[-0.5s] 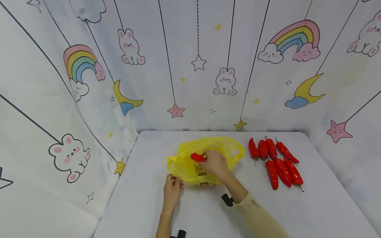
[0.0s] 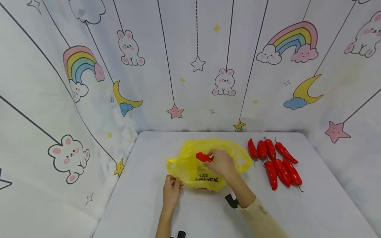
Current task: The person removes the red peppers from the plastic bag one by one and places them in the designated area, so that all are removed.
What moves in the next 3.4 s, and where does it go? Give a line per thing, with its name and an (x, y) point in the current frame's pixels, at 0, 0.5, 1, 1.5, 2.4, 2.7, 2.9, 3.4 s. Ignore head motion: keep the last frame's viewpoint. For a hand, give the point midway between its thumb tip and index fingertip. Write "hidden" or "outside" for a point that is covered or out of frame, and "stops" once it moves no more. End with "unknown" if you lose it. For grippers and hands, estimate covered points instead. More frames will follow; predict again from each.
red chili pepper: (204, 157) (210, 160) (218, 163) (232, 155) (256, 153) (259, 157) (260, 160) (265, 166)
right hand: (207, 161) (213, 164) (222, 167) (238, 159) (260, 157) (265, 164) (266, 169) (269, 173)

